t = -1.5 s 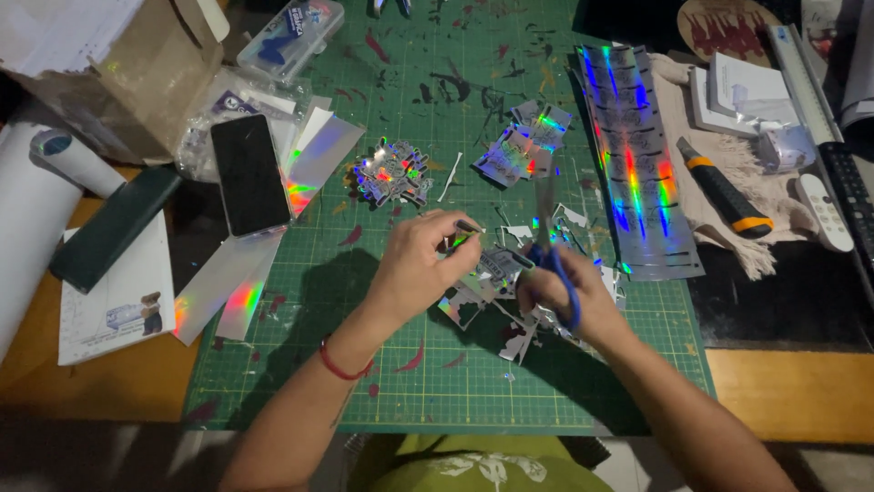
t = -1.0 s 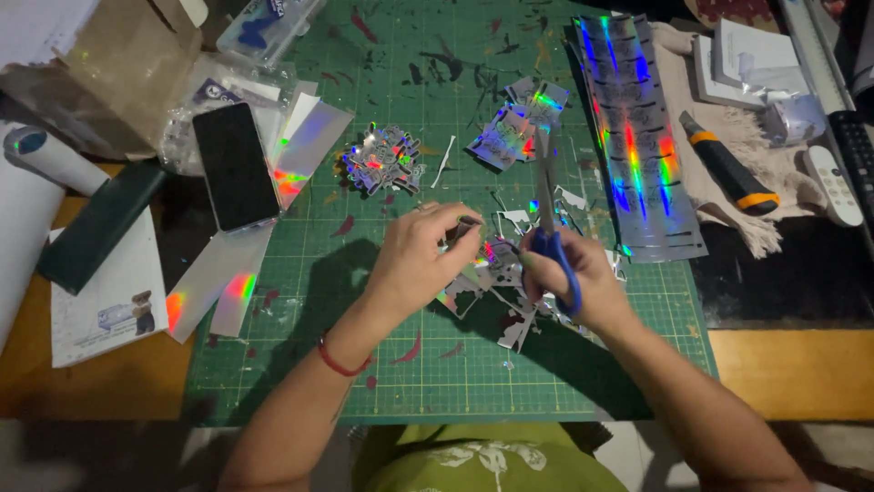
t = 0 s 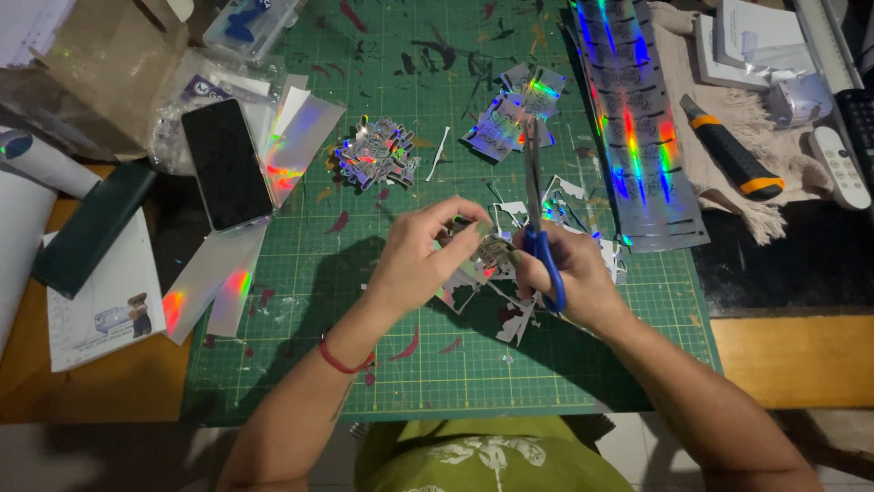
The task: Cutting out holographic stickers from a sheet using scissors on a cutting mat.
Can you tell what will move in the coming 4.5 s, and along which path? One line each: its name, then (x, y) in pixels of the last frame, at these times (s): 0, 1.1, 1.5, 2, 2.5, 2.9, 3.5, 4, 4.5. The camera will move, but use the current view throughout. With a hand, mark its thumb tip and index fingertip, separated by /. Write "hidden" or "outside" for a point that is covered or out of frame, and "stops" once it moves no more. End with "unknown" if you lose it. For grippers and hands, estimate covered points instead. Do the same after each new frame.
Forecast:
blue-handled scissors: (534, 228) (607, 194) (650, 185) (689, 171) (746, 163) (727, 166) (696, 168) (632, 181) (620, 174)
small cut-out holographic sticker: (481, 243) (370, 147) hidden hidden hidden hidden hidden hidden hidden
pile of sticker scraps: (522, 265) (522, 265) (522, 265) (539, 254) (566, 249) (581, 251) (561, 251) stops
rectangular holographic sticker piece: (496, 133) (496, 133) (496, 133) (496, 133) (496, 133) (496, 133) (496, 133) (516, 117) (512, 120)
left hand: (481, 231)/(489, 224) (350, 149)/(363, 150) (469, 200)/(450, 161) (478, 252)/(473, 192) (483, 344)/(513, 238) (535, 296)/(545, 212) (512, 140)/(479, 105) (502, 135)/(495, 110) (492, 114)/(493, 118)
right hand: (510, 260)/(510, 264) (571, 227)/(563, 221) (608, 206)/(598, 203) (643, 188)/(632, 192) (697, 173)/(682, 176) (680, 181)/(664, 179) (649, 203)/(620, 165) (582, 220)/(576, 196) (576, 205)/(565, 192)

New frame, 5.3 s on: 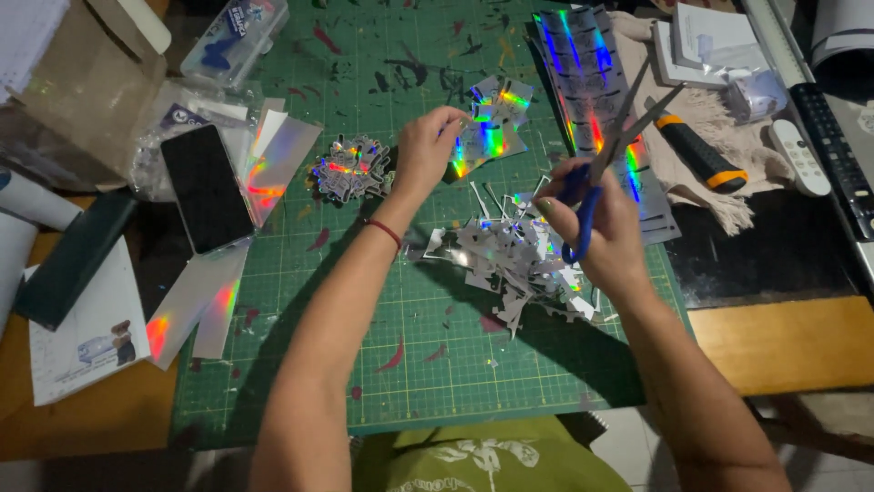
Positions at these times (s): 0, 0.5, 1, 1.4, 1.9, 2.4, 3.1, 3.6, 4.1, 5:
blue-handled scissors: (597, 171) (608, 168) (570, 215) (575, 215) (490, 250) (474, 261) stops
rectangular holographic sticker piece: (481, 144) (494, 152) (516, 215) (514, 232) (421, 197) (427, 206) (417, 205) (411, 204) (410, 204) (429, 214)
left hand: (461, 127)/(470, 122) (455, 160)/(481, 128) (489, 213)/(502, 205) (484, 254)/(493, 261) (418, 213)/(424, 255) (428, 221)/(434, 257) (426, 224)/(434, 262) (425, 220)/(433, 260) (425, 218)/(432, 258) (435, 226)/(425, 262)
right hand: (538, 203)/(554, 176) (541, 191)/(576, 157) (545, 208)/(555, 190) (545, 215)/(552, 196) (468, 303)/(466, 267) (461, 320)/(466, 286) (458, 315)/(469, 291) (460, 313)/(472, 293) (461, 316)/(475, 299) (461, 324)/(470, 296)

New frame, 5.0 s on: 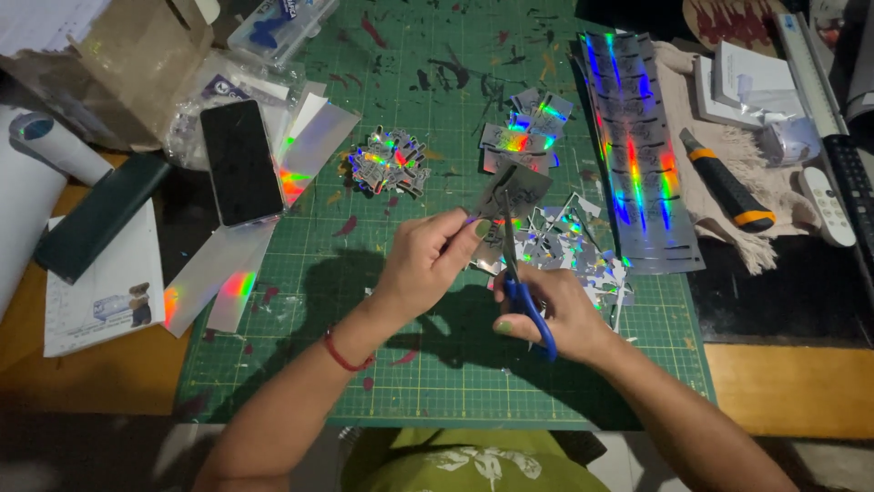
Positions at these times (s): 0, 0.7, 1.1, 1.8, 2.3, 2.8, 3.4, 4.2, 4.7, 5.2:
blue-handled scissors: (512, 271) (509, 273) (508, 272) (505, 277) (501, 276) (500, 277) (530, 273) (529, 269) stops
rectangular holographic sticker piece: (507, 209) (515, 218) (520, 224) (521, 236) (527, 243) (525, 245) (530, 213) (518, 208) (513, 205) (502, 212)
left hand: (480, 225)/(463, 259) (479, 222)/(479, 246) (487, 227)/(471, 255) (471, 217)/(467, 248) (479, 223)/(463, 253) (475, 220)/(459, 254) (505, 251)/(484, 287) (510, 253)/(487, 299) (505, 246)/(484, 292) (509, 259)/(486, 294)
right hand: (490, 325)/(499, 300) (491, 331)/(501, 308) (488, 334)/(495, 307) (489, 335)/(499, 315) (486, 335)/(489, 314) (487, 337)/(495, 316) (500, 334)/(501, 309) (500, 330)/(501, 301) (502, 317)/(506, 301) (509, 314)/(513, 302)

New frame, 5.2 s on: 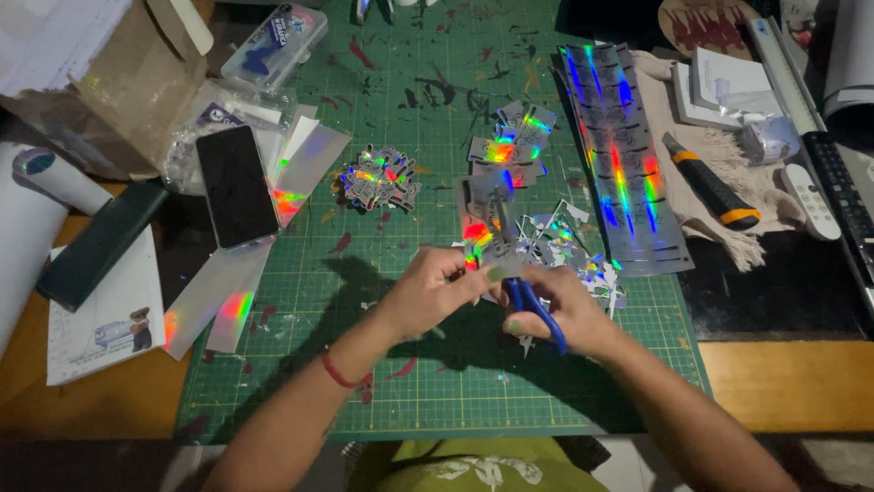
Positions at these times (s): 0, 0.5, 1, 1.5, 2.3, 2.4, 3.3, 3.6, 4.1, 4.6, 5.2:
rectangular holographic sticker piece: (489, 224) (494, 262) (496, 263) (494, 260) (479, 245) (479, 248) (484, 258) (483, 257) (485, 249) (481, 250) (475, 249)
left hand: (498, 270)/(478, 304) (487, 265)/(471, 298) (490, 269)/(475, 297) (492, 262)/(473, 300) (460, 244)/(463, 260) (473, 238)/(467, 265) (480, 239)/(461, 276) (474, 242)/(458, 275) (474, 238)/(469, 259) (469, 239)/(452, 267) (468, 234)/(441, 266)
right hand: (500, 323)/(505, 311) (503, 331)/(506, 325) (508, 338)/(495, 327) (492, 325)/(495, 321) (496, 318)/(504, 308) (493, 321)/(503, 308) (493, 329)/(494, 312) stops

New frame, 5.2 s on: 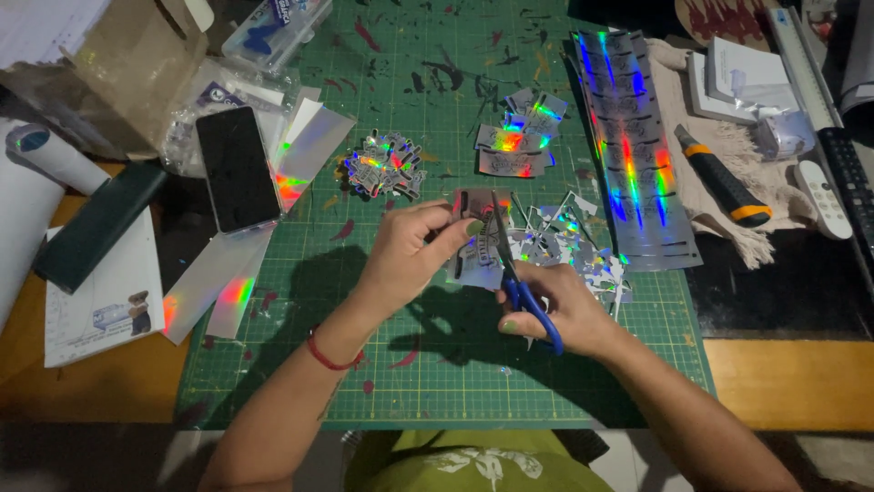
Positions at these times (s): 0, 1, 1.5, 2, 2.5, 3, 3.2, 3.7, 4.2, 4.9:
rectangular holographic sticker piece: (482, 239) (478, 246) (509, 254) (510, 253) (497, 251) (485, 242) (489, 248) (480, 246) (489, 236) (481, 240)
left hand: (476, 223)/(447, 256) (473, 226)/(455, 255) (500, 249)/(485, 284) (499, 251)/(479, 288) (488, 245)/(465, 281) (479, 230)/(468, 258) (478, 236)/(461, 266) (481, 232)/(452, 258) (475, 224)/(472, 253) (465, 229)/(464, 247)

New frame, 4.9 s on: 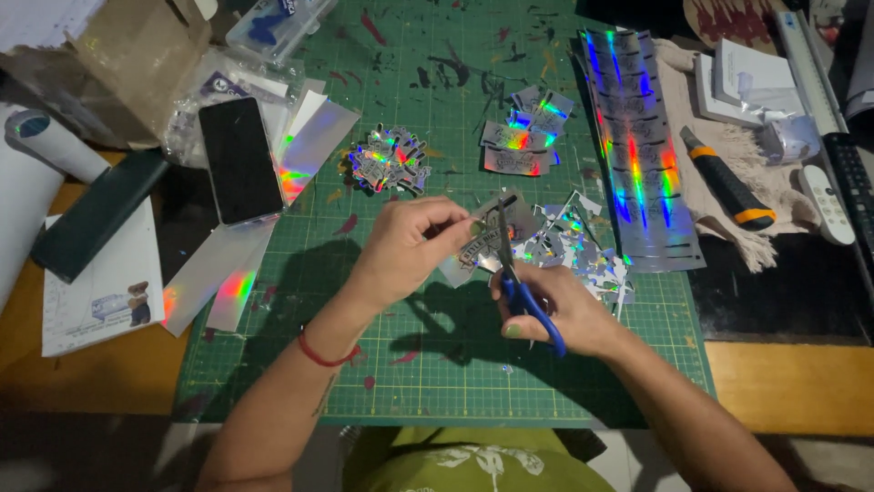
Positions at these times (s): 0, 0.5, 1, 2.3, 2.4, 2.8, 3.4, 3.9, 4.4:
blue-handled scissors: (508, 272) (504, 279) (503, 279) (530, 263) (530, 262) (528, 262) (521, 271) stops
rectangular holographic sticker piece: (488, 238) (480, 246) (482, 245) (516, 248) (516, 247) (508, 251) (501, 264) (532, 261) (530, 270)
left hand: (472, 226)/(470, 244) (466, 232)/(465, 243) (470, 233)/(471, 244) (510, 243)/(494, 277) (511, 245)/(494, 278) (500, 242)/(493, 253) (477, 225)/(485, 241) (498, 236)/(489, 261) (496, 241)/(485, 267)
right hand: (498, 333)/(499, 307) (496, 334)/(504, 315) (495, 337)/(503, 316) (509, 323)/(507, 306) (508, 323)/(509, 305) (506, 314)/(513, 304) (505, 323)/(511, 315) (496, 310)/(489, 300) (512, 320)/(502, 316)

